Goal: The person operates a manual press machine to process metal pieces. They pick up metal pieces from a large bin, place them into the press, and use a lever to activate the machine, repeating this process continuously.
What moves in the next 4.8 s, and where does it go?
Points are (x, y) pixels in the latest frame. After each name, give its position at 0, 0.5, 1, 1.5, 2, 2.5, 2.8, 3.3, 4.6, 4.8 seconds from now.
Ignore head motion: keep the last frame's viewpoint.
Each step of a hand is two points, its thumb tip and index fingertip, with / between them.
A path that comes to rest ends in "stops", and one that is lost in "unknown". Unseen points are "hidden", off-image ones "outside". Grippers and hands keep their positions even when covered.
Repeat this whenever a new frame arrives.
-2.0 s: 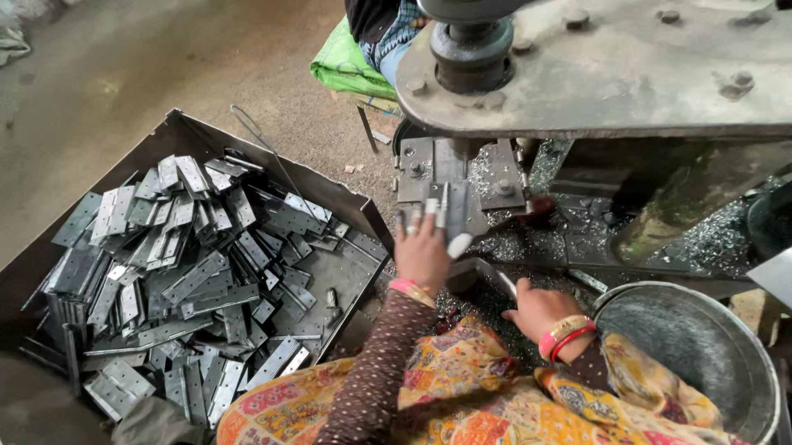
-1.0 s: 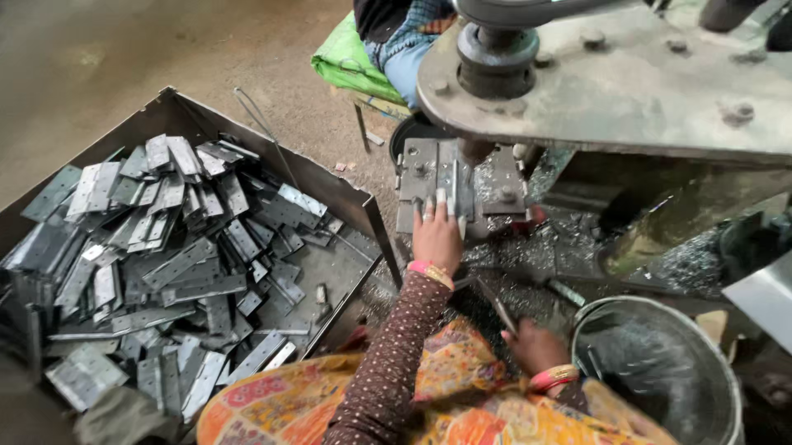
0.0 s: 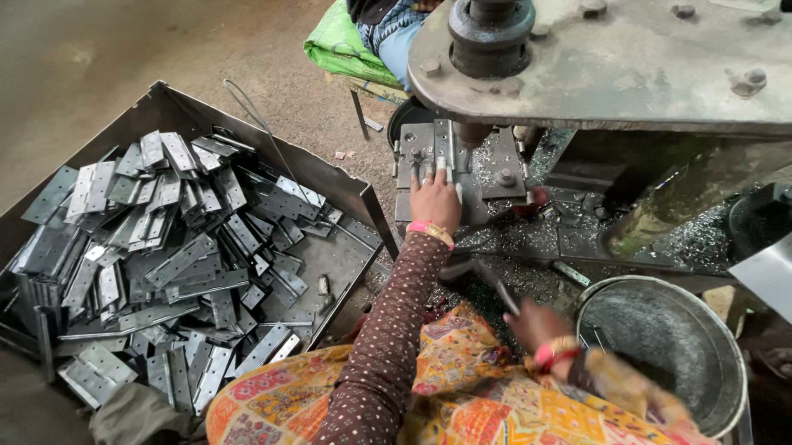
bent metal press lever: (495, 284) (502, 267) (507, 270) (497, 282) (500, 278) (501, 284) (505, 273) (508, 272) (504, 271) (500, 293)
steel hinge: (262, 349) (262, 349) (281, 336) (378, 239) (474, 221) (468, 179) (470, 185) (468, 176) (463, 156) (460, 159)
left hand: (451, 190)/(448, 190) (348, 255)/(352, 245) (282, 320)/(282, 309) (365, 229)/(343, 190) (477, 251)/(458, 218) (483, 210)/(457, 194) (477, 216)/(457, 205) (470, 211)/(458, 199) (465, 198)/(460, 195) (462, 204)/(458, 201)
right hand: (505, 316)/(526, 315) (520, 308)/(547, 305) (523, 310)/(550, 306) (509, 318)/(531, 313) (512, 315)/(532, 307) (513, 324)/(533, 323) (512, 307)/(533, 304) (517, 305)/(536, 300) (513, 305)/(533, 301) (509, 319)/(530, 322)

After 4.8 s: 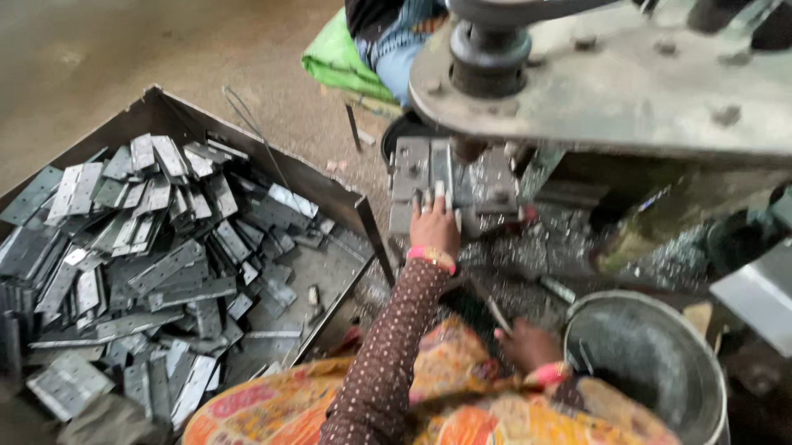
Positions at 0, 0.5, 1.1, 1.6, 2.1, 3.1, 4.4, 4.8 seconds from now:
bent metal press lever: (488, 302) (489, 297) (492, 277) (490, 282) (488, 287) (491, 288) (495, 292) (513, 284)
steel hinge: (449, 171) (448, 156) (464, 236) (429, 199) (451, 199) (451, 192) (453, 156) (454, 154)
left hand: (451, 213)/(447, 211) (449, 191)/(444, 190) (453, 249)/(452, 239) (447, 222)/(441, 204) (463, 224)/(445, 216) (450, 228)/(445, 223) (453, 200)/(446, 202) (419, 231)/(415, 217)
right hand: (496, 328)/(517, 331) (502, 326)/(521, 329) (499, 286)/(531, 263) (492, 300)/(515, 282) (497, 319)/(515, 309) (496, 316)/(516, 309) (499, 326)/(518, 325) (518, 317)/(541, 313)

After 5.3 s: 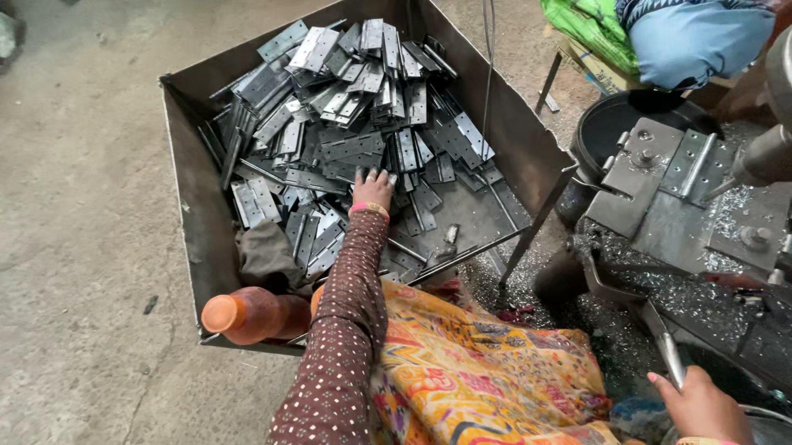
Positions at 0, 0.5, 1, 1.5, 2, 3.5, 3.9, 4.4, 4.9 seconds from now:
bent metal press lever: (658, 331) (659, 326) (660, 325) (656, 323) (649, 328) (658, 323) (664, 316) (664, 321) (660, 327)
steel hinge: hidden hidden (404, 211) (416, 222) (631, 205) (691, 182) (685, 185) (693, 178) (697, 172)
left hand: (389, 187)/(393, 175) (419, 205)/(426, 194) (408, 232)/(412, 205) (419, 216)/(419, 194) (626, 189)/(652, 156) (661, 234)/(648, 228) (653, 230)/(653, 221) (659, 223)/(654, 220) (661, 223)/(660, 211)
right hand: (654, 376)/(687, 390) (653, 373)/(685, 387) (645, 366)/(677, 381) (641, 365)/(675, 377) (628, 369)/(657, 378) (636, 361)/(655, 367) (636, 350)/(666, 359) (637, 352)/(666, 357) (632, 357)/(664, 364)

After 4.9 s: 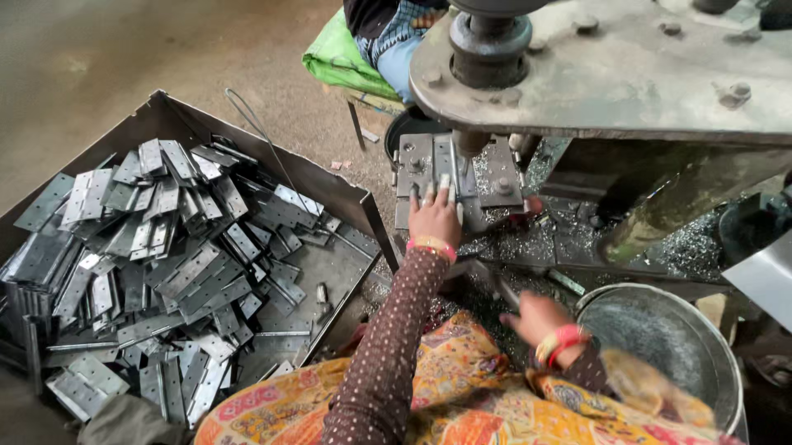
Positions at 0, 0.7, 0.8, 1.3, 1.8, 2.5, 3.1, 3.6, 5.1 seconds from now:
steel hinge: (453, 164) (458, 190) (461, 214) (439, 203) (455, 207) (455, 182) (454, 168) (455, 160) (453, 155)
left hand: (454, 210)/(451, 201) (455, 241)/(453, 225) (461, 255)/(459, 240) (450, 200)/(442, 197) (452, 235)/(446, 224) (455, 214)/(448, 211) (457, 204)/(453, 203) (460, 200)/(450, 206) (259, 287)/(252, 275)
right hand: (502, 317)/(525, 308) (499, 290)/(526, 274) (501, 277)/(530, 256) (503, 283)/(528, 260) (492, 307)/(514, 297) (506, 310)/(523, 301) (503, 318)/(523, 314) (505, 314)/(529, 308) (523, 324)/(547, 319)

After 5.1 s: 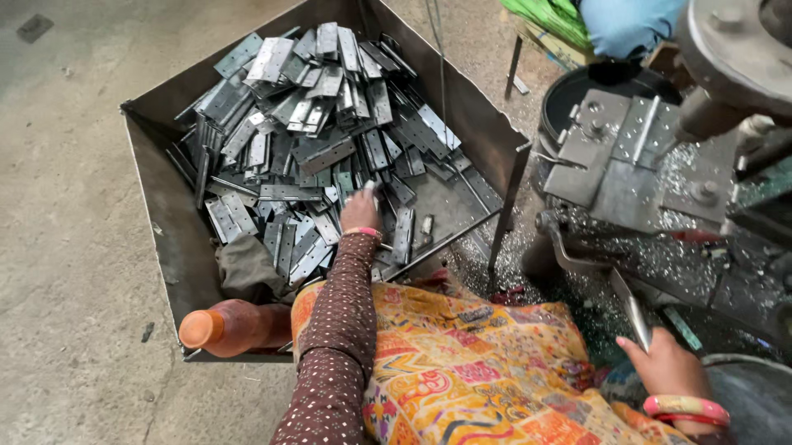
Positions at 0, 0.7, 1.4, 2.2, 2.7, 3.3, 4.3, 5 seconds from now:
bent metal press lever: (625, 294) (625, 298) (624, 299) (596, 300) (617, 293) (623, 286) (609, 301) (627, 288)
steel hinge: hidden hidden hidden (555, 189) (614, 202) (621, 175) (631, 150) (625, 172)
left hand: (370, 200)/(367, 187) (365, 214)/(352, 198) (379, 214)/(375, 197) (542, 182)/(546, 149) (621, 225)/(598, 213) (609, 237)/(600, 208) (620, 201)/(608, 193) (603, 223)/(600, 209)
right hand: (622, 341)/(651, 348) (621, 341)/(649, 350) (620, 341)/(649, 349) (596, 343)/(621, 348) (608, 328)/(637, 332) (616, 322)/(643, 327) (601, 334)/(630, 336) (632, 309)/(664, 310)

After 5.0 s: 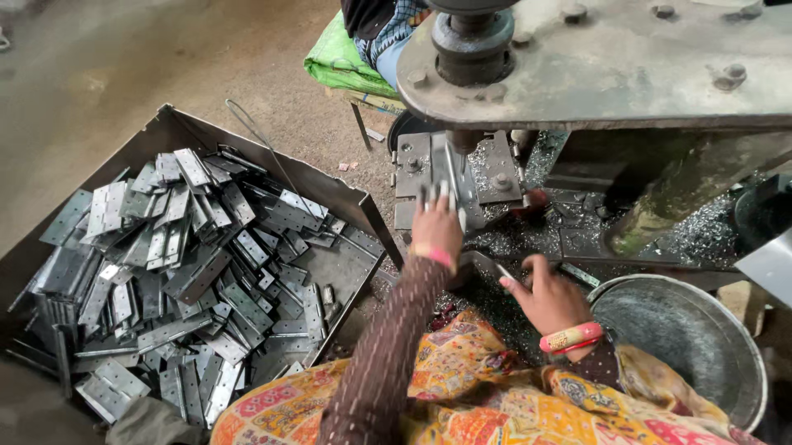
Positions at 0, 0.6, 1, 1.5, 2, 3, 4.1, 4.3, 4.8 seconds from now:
bent metal press lever: (497, 267) (490, 266) (494, 271) (500, 285) (499, 294) (504, 282) (511, 275) (504, 281) (503, 282)
steel hinge: (453, 177) (436, 192) (444, 206) (454, 186) (451, 187) (449, 148) stops
steel hinge: (313, 311) (313, 311) (313, 311) (313, 311) (313, 311) (313, 311) (320, 284) (346, 257) (440, 199)
left hand: (456, 224)/(452, 212) (448, 199)/(440, 196) (456, 240)/(436, 209) (463, 216)/(451, 215) (459, 214)/(449, 205) (452, 189)/(448, 191) (320, 291)/(306, 280) (328, 260)/(311, 242) (432, 229)/(413, 194)
right hand: (507, 283)/(531, 272) (504, 278)/(529, 255) (502, 304)/(525, 284) (515, 327)/(533, 325) (515, 319)/(535, 317) (513, 315)/(535, 312) (523, 313)/(547, 308) (517, 315)/(539, 311) (515, 317)/(536, 310)

